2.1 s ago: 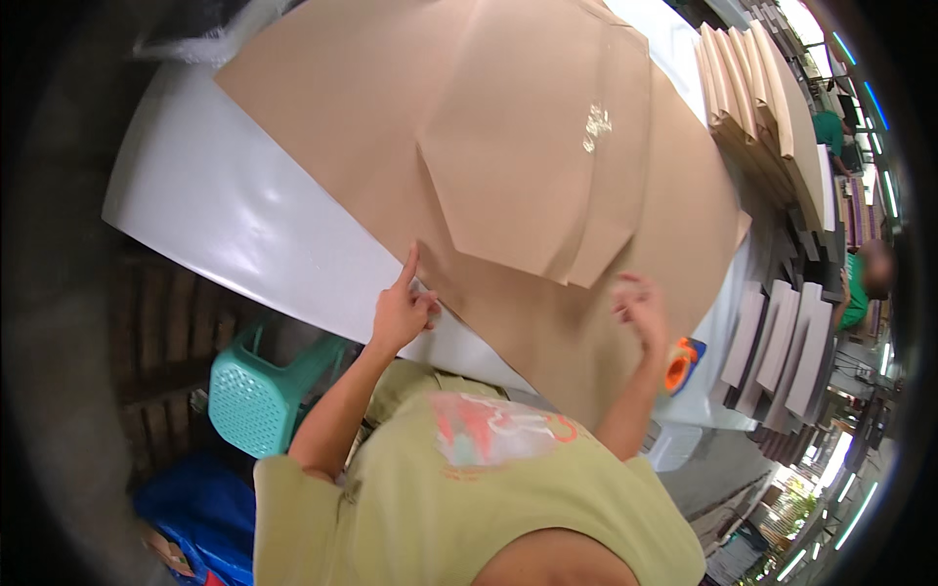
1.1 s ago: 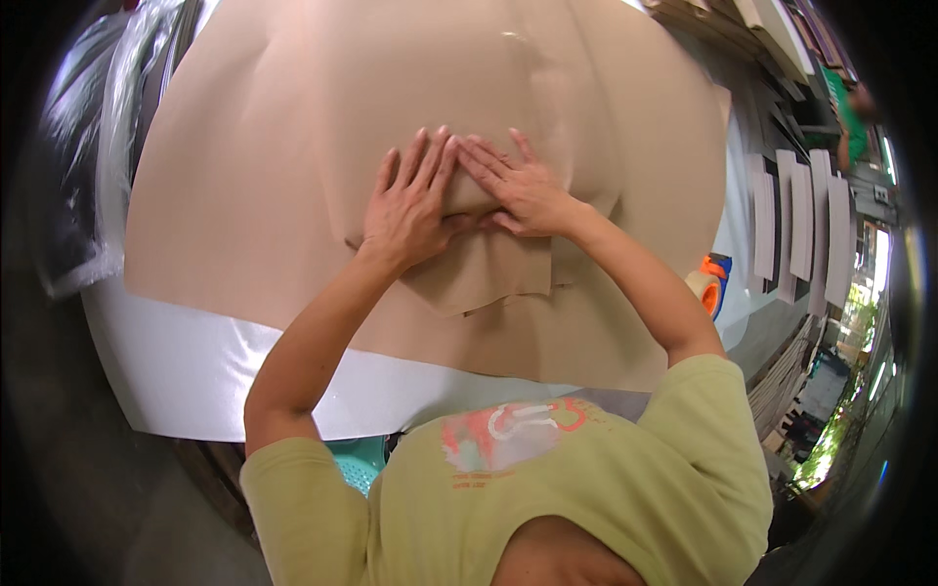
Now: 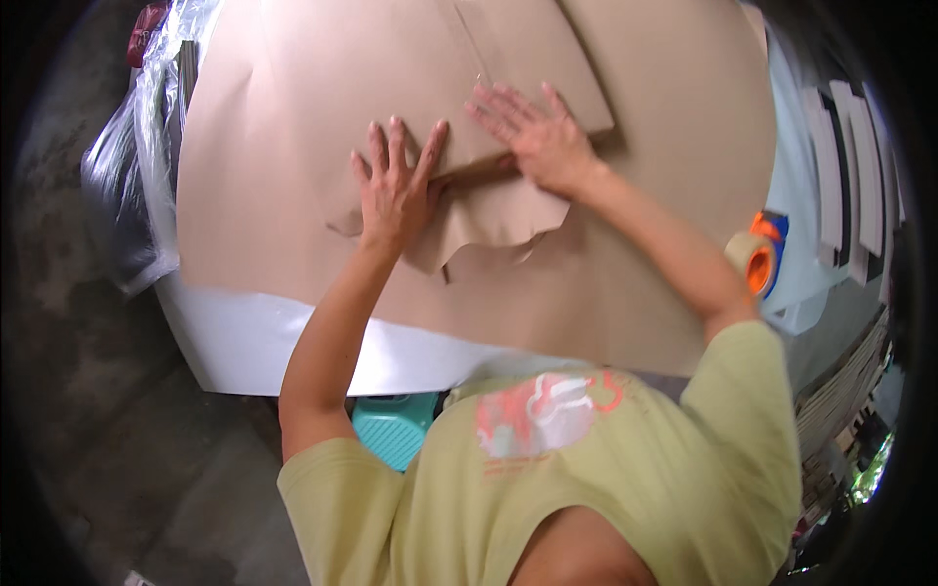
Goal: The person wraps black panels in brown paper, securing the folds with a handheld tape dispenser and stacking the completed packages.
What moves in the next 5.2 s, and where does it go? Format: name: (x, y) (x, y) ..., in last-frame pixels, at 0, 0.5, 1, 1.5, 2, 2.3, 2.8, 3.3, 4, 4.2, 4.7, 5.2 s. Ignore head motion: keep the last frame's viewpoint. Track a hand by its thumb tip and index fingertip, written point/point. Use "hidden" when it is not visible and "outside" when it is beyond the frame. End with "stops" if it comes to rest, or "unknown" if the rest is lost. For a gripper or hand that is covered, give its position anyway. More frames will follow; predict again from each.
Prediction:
brown paper-wrapped package: (454, 95) (427, 80) (446, 75) (421, 86) (418, 82) (415, 78) (390, 62) (403, 94) (432, 77) (426, 74) (360, 86) (327, 99)
blue and orange tape dispenser: (758, 256) (758, 256) (758, 256) (758, 256) (758, 256) (758, 256) (758, 256) (758, 256) (758, 256) (758, 261) (346, 206) (314, 204)
left hand: (443, 176)/(445, 124) (438, 174)/(440, 125) (458, 168)/(457, 120) (409, 190)/(404, 137) (396, 219)/(394, 178) (396, 169)/(350, 158) (360, 167)/(257, 157) (363, 162)/(280, 174) (408, 128)/(339, 129) (413, 122)/(346, 112) (431, 137)/(370, 95) (289, 164)/(336, 144)
right hand: (508, 156)/(469, 112) (519, 145)/(478, 122) (590, 153)/(554, 116) (557, 147)/(529, 132) (574, 135)/(549, 113) (540, 136)/(556, 96) (499, 165)/(577, 83) (441, 236)/(402, 180) (749, 284)/(789, 274) (755, 257)/(770, 247) (505, 166)/(394, 120) (366, 180)/(304, 189)

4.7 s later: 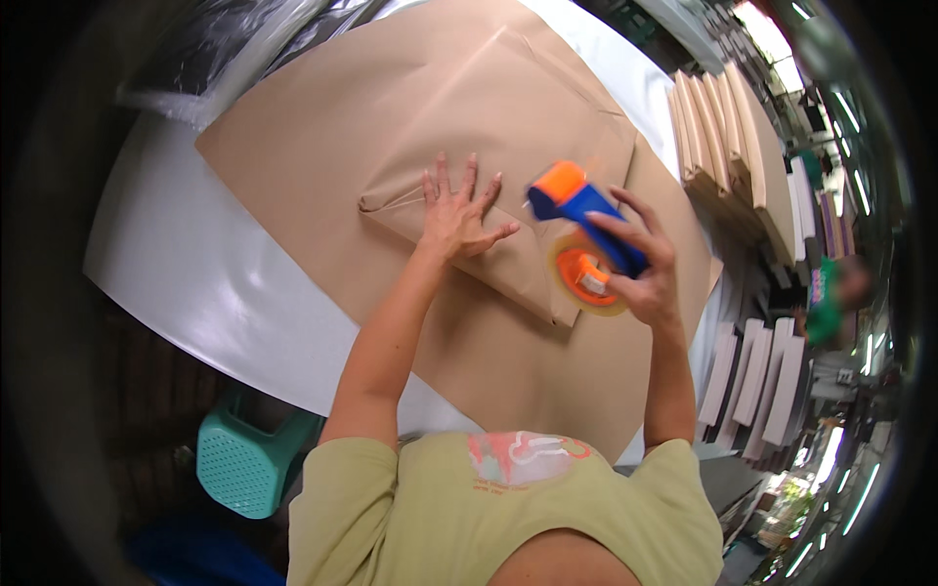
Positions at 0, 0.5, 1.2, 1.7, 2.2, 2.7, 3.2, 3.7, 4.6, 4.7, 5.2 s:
brown paper-wrapped package: (506, 161) (497, 150) (514, 164) (513, 161) (503, 168) (513, 181) (522, 188) (527, 183) (587, 180) (627, 223) (626, 121)
blue and orange tape dispenser: (586, 237) (474, 206) (533, 230) (519, 225) (514, 224) (531, 229) (642, 274) (654, 344) (663, 348) stops
left hand: (513, 230)/(494, 170) (407, 156)/(445, 177) (452, 161)/(412, 131) (388, 151)/(326, 126) (393, 195)/(378, 167) (453, 187)/(441, 159) (449, 186)/(439, 154) (419, 182)/(377, 148) (317, 58)/(406, 75) (287, 0)/(416, 37) (378, 75)/(366, 63)
right hand: (615, 276)/(597, 217) (508, 224)/(471, 190) (548, 250)/(528, 224) (533, 231)/(509, 213) (525, 229)/(503, 209) (541, 237)/(513, 215) (627, 281)/(624, 278) (669, 349)/(667, 330) (705, 313)/(676, 251) (760, 340)/(728, 260) (653, 267)/(709, 234)

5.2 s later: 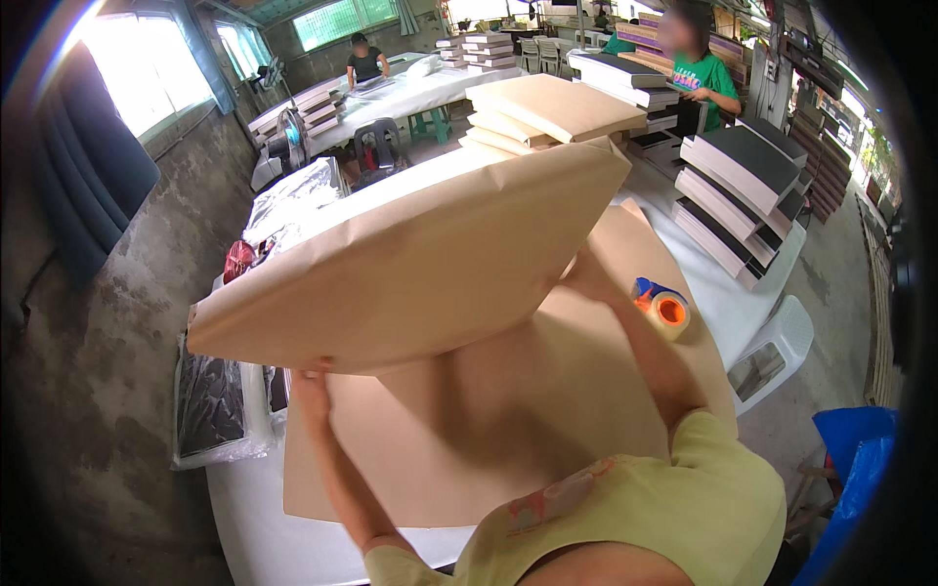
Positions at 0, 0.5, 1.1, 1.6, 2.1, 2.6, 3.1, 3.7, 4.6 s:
brown paper-wrapped package: (425, 264) (457, 167) (566, 122) (563, 122) (555, 98) stops
black panels in clear plastic: (213, 407) (213, 407) (213, 407) (213, 407) (213, 407) (213, 407) (213, 407) (213, 407) (216, 388)
brown paper sheet: (506, 396) (506, 396) (506, 396) (506, 396) (506, 396) (478, 362) (446, 421) (471, 412) (394, 407)
left hand: (327, 359)/(317, 358) (387, 326)/(354, 321) (505, 108)/(486, 122) (492, 101)/(495, 111) (404, 371)/(371, 365) (344, 471)/(319, 490) (318, 568)/(318, 573) (339, 527)/(314, 530) (251, 414)/(257, 414)
right hand: (542, 286)/(549, 224) (601, 260)/(614, 227) (633, 68)/(638, 54) (571, 102)/(570, 77) (666, 250)/(666, 206) (677, 320)/(689, 295) (661, 333)/(666, 308) (675, 301)/(689, 280) (299, 432)/(271, 403)

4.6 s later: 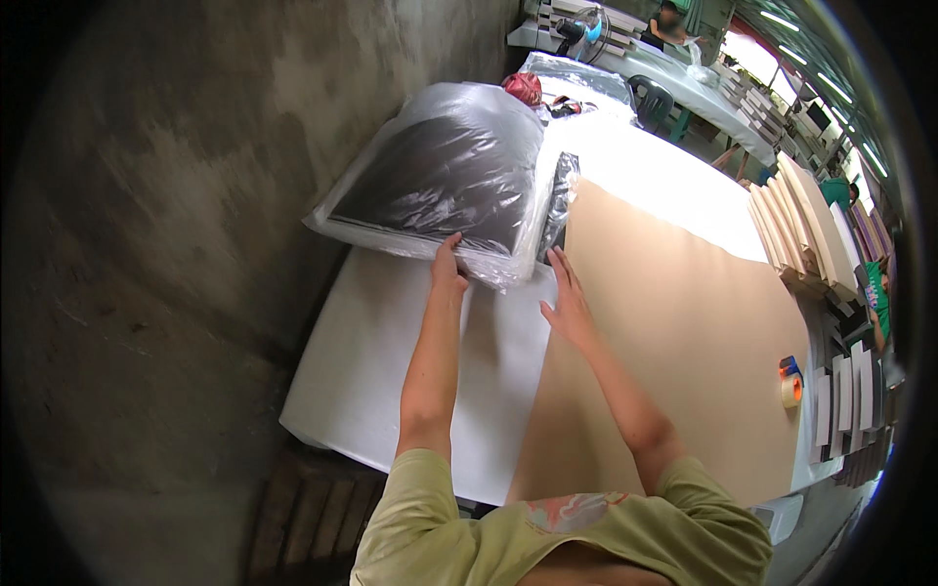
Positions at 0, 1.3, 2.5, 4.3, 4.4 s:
black panels in clear plastic: (440, 176) (584, 143) (806, 335) (758, 346) (749, 347)
left hand: (459, 234)/(460, 237) (250, 158)/(262, 125) (759, 421)/(694, 320) (714, 369)/(688, 363) (709, 365)/(681, 364)
right hand: (545, 302)/(553, 253) (714, 247)/(737, 172) (823, 410)/(817, 374) (789, 380)/(781, 382) (782, 377)/(775, 385)

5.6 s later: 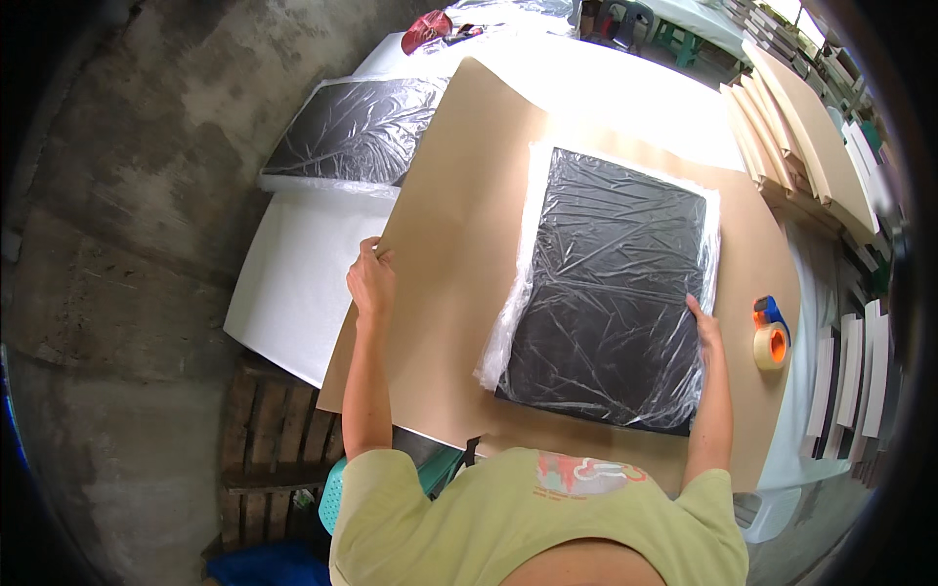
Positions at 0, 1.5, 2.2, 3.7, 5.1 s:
black panels in clear plastic: (608, 286) (613, 290) (612, 290) (619, 295) (689, 337)
brown paper sheet: (484, 264) (486, 268) (483, 259) (486, 267) (633, 304)
left hand: (383, 253)/(376, 239) (387, 252)/(381, 251) (380, 261)/(382, 256) (398, 271)/(383, 260) (682, 355)/(692, 315)
right hand: (688, 296)/(690, 312) (691, 300)/(693, 318) (690, 300)/(692, 318) (697, 305)/(694, 324) (687, 320)/(692, 341)

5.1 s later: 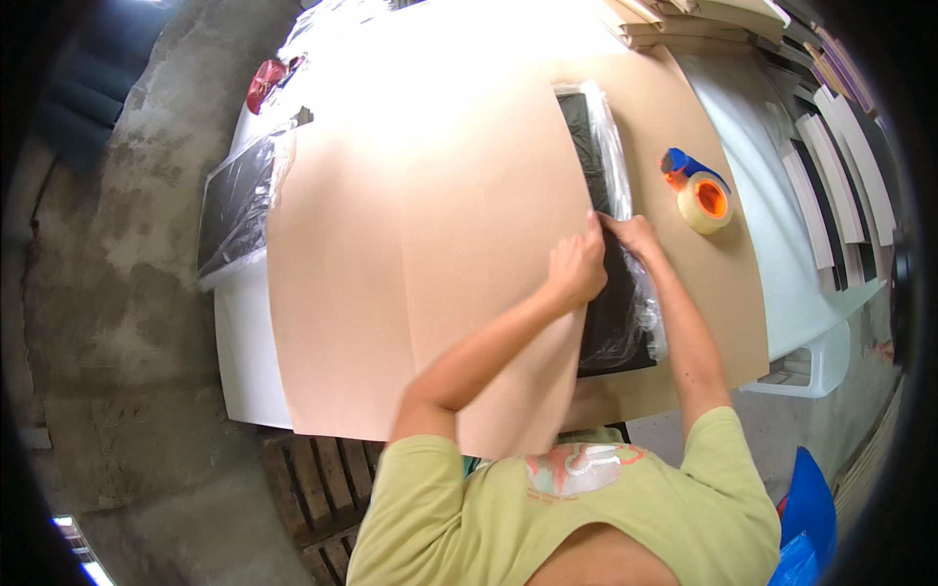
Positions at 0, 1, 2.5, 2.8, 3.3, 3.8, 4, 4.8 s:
blue and orange tape dispenser: (698, 192) (698, 192) (720, 204) (800, 244) (791, 240) stops
black panels in clear plastic: (608, 234) (602, 188) (618, 227) (618, 227) (618, 227) hidden hidden hidden
brown paper sheet: (491, 242) (495, 253) (524, 231) (536, 241) (532, 243) (536, 245) (521, 254) (569, 274)
left hand: (586, 263)/(582, 215) (622, 273)/(608, 239) (521, 315)/(507, 275) (521, 314)/(508, 273) (527, 310)/(512, 271) (515, 313)/(523, 284) (512, 309)/(518, 287) (493, 274)/(477, 262)
right hand: (597, 218)/(624, 234) (587, 222)/(643, 208) (743, 219)/(749, 196) (769, 249)/(782, 233) (756, 265)/(762, 267) (521, 317)/(532, 320) (508, 335)/(520, 340) (749, 272)/(769, 261)

